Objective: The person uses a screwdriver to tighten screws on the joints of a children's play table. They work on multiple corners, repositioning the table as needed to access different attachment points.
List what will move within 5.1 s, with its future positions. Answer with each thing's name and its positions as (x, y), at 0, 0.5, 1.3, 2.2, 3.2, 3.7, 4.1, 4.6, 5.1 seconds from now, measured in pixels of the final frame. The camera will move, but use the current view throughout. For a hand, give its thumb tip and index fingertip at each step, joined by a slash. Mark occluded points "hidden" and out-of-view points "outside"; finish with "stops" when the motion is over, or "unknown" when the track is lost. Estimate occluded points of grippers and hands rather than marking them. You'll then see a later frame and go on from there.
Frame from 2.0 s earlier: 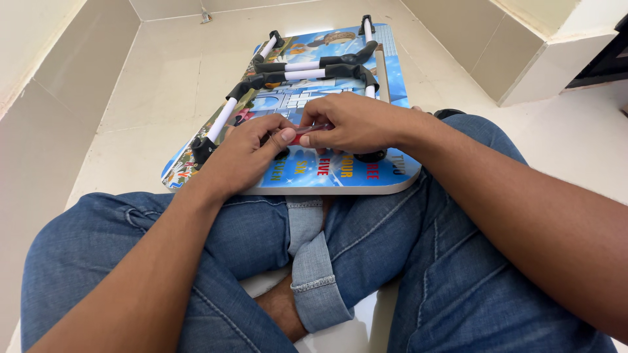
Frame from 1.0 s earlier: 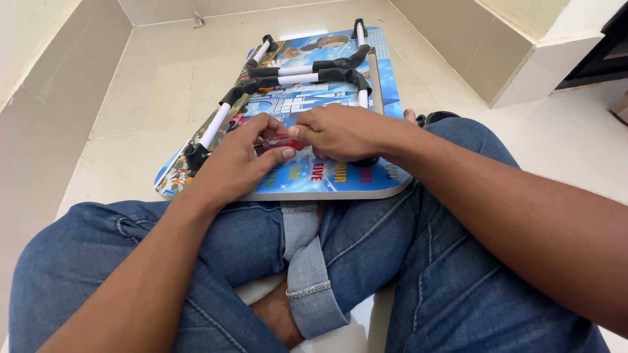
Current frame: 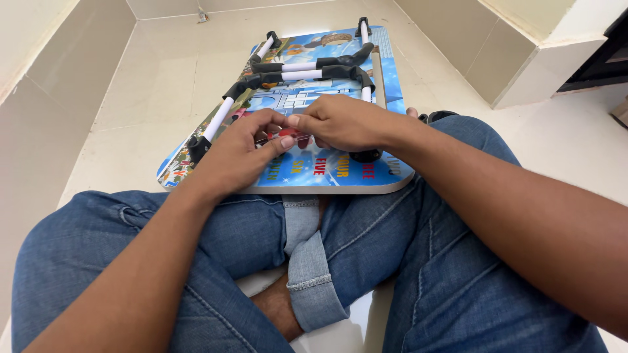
blue cartoon folding play table: (299, 107) (297, 106) (285, 98) (254, 100) (232, 98) (237, 100) (239, 101) (228, 106) (237, 108)
red-handled screwdriver: (280, 136) (275, 84) (333, 18) (350, 101) (311, 107) (306, 111) (312, 96) (324, 69) (423, 89)
left hand: (291, 142)/(291, 130) (190, 78)/(177, 68) (186, 128)/(185, 142) (161, 128)/(170, 137) (137, 108)/(174, 143) (177, 112)/(192, 139) (183, 105)/(201, 133) (198, 128)/(207, 137) (199, 137)/(203, 149)
right hand: (289, 119)/(307, 146) (297, 97)/(307, 111) (350, 29)/(329, 57) (357, 96)/(343, 114) (314, 103)/(318, 130) (309, 110)/(317, 134) (319, 99)/(319, 122) (317, 79)/(322, 89) (417, 107)/(426, 96)

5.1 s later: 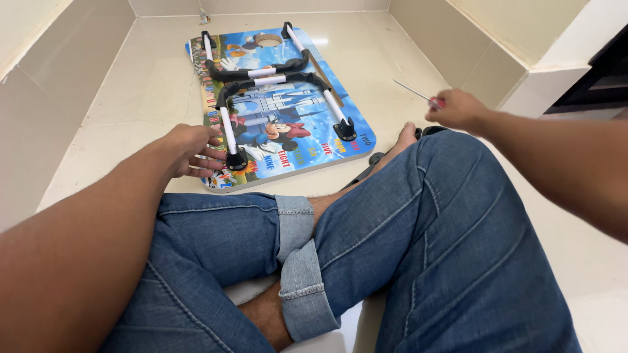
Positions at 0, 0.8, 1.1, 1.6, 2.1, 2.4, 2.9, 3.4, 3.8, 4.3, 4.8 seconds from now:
blue cartoon folding play table: (273, 98) (273, 98) (273, 98) (273, 98) (273, 98) (273, 98) (273, 98) (273, 98) (273, 98) (266, 51) (263, 56)
red-handled screwdriver: (432, 101) (426, 121) (426, 119) (383, 88) (285, 92) (264, 86) (302, 101) (335, 97) (339, 136) (353, 101) (342, 108)
long black plastic strip: (365, 174) (365, 174) (365, 174) (365, 174) (365, 174) (365, 174) (365, 174) (365, 174) (361, 132) (378, 92) (378, 92)
left hand: (214, 133)/(217, 146) (213, 138)/(217, 149) (212, 137)/(218, 148) (231, 116)/(232, 110) (273, 114)/(265, 101) (247, 103)/(242, 101) (209, 117)/(208, 123) (211, 136)/(212, 140) (215, 138)/(216, 143) (228, 144)/(225, 148) (209, 147)/(207, 151)
right hand: (426, 117)/(434, 107) (429, 135)/(433, 130) (432, 132)/(436, 133) (370, 101)/(378, 105) (273, 103)/(279, 109) (251, 94)/(258, 104) (290, 84)/(284, 96) (329, 91)/(330, 104) (324, 130)/(330, 141) (346, 94)/(347, 108) (334, 97)/(337, 113)

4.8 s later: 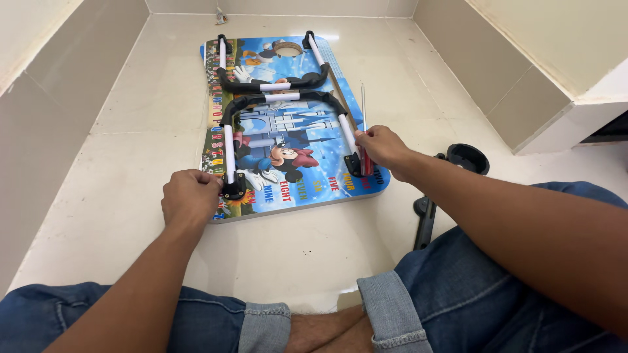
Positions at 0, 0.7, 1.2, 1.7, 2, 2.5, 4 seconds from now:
red-handled screwdriver: (365, 142) (362, 148) (300, 177) (293, 185) stops
left hand: (219, 182)/(216, 186) (227, 202)/(219, 197) stops
right hand: (357, 131)/(359, 146) (353, 143)/(355, 157) (304, 190)/(300, 175) (296, 198)/(296, 183) (296, 198)/(296, 183) (294, 185)/(292, 182) (291, 181)/(297, 188)

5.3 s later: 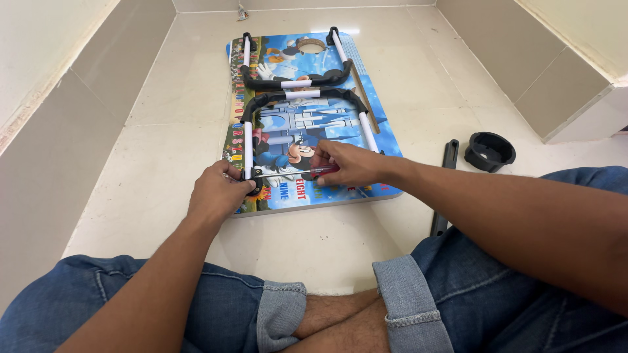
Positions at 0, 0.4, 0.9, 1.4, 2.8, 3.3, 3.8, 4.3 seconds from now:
red-handled screwdriver: (307, 172) (311, 169) (308, 168) (308, 175) (314, 178) (315, 183) (310, 179) (309, 180)
left hand: (252, 186)/(239, 182) (253, 186)/(239, 182) (261, 189)/(239, 173) (259, 180)/(240, 173) (309, 168)/(318, 179) (313, 173)/(320, 181) (305, 172)/(315, 172) (304, 168)/(316, 179)
right hand: (317, 182)/(318, 166) (314, 160)/(320, 170) (313, 160)/(319, 171) (321, 183)/(315, 168) (347, 187)/(349, 165) (341, 187)/(346, 177) (333, 176)/(336, 174) (331, 186)/(331, 167)

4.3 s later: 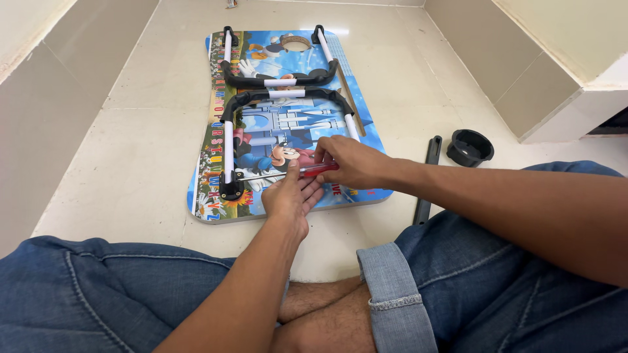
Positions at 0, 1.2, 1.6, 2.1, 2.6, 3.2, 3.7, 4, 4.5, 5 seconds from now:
red-handled screwdriver: (298, 173) (301, 175) (301, 173) (300, 176) (299, 173) (297, 175) (298, 173) (300, 176) (321, 168) (327, 178)
left hand: (293, 160)/(305, 172) (297, 164)/(304, 171) (299, 160)/(306, 174) (297, 166)/(303, 171) (298, 160)/(304, 171) (296, 159)/(305, 173) (297, 163)/(303, 169) (301, 159)/(304, 175) (313, 183)/(310, 158) (327, 187)/(315, 182)
right hand: (320, 180)/(321, 161) (316, 170)/(324, 175) (313, 179)/(319, 159) (314, 172)/(323, 174) (312, 177)/(325, 164) (309, 161)/(324, 185) (308, 158)/(316, 172) (311, 159)/(329, 179) (321, 145)/(323, 159) (315, 152)/(331, 163)

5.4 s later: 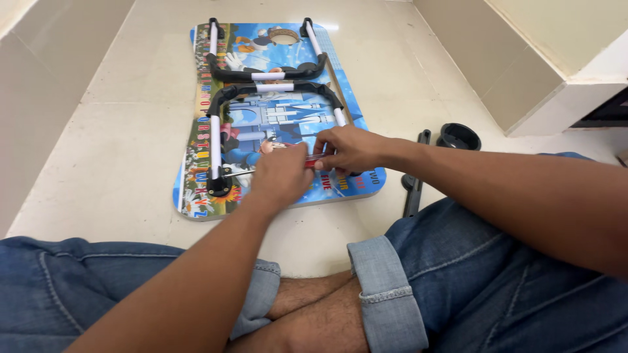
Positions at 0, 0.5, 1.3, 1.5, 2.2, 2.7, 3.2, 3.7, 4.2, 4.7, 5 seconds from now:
red-handled screwdriver: (308, 163) (295, 167) (288, 173) (291, 171) (287, 170) (275, 168) (327, 162) (276, 168) stops
left hand: (312, 167)/(304, 160) (325, 176)/(311, 176) (329, 176)/(316, 177) (330, 180)/(317, 178) (330, 169)/(318, 172) (330, 166)/(318, 158) (336, 180)/(323, 175) (332, 164)/(322, 157) (329, 168)/(323, 157) (325, 166)/(320, 158) (331, 163)/(323, 161)
right hand: (318, 168)/(321, 156) (325, 170)/(323, 157) (327, 157)/(330, 151) (327, 165)/(331, 156) (324, 146)/(331, 149) (324, 129)/(328, 133) (322, 139)/(327, 143) (321, 134)/(326, 137) (320, 139)/(325, 142) stops

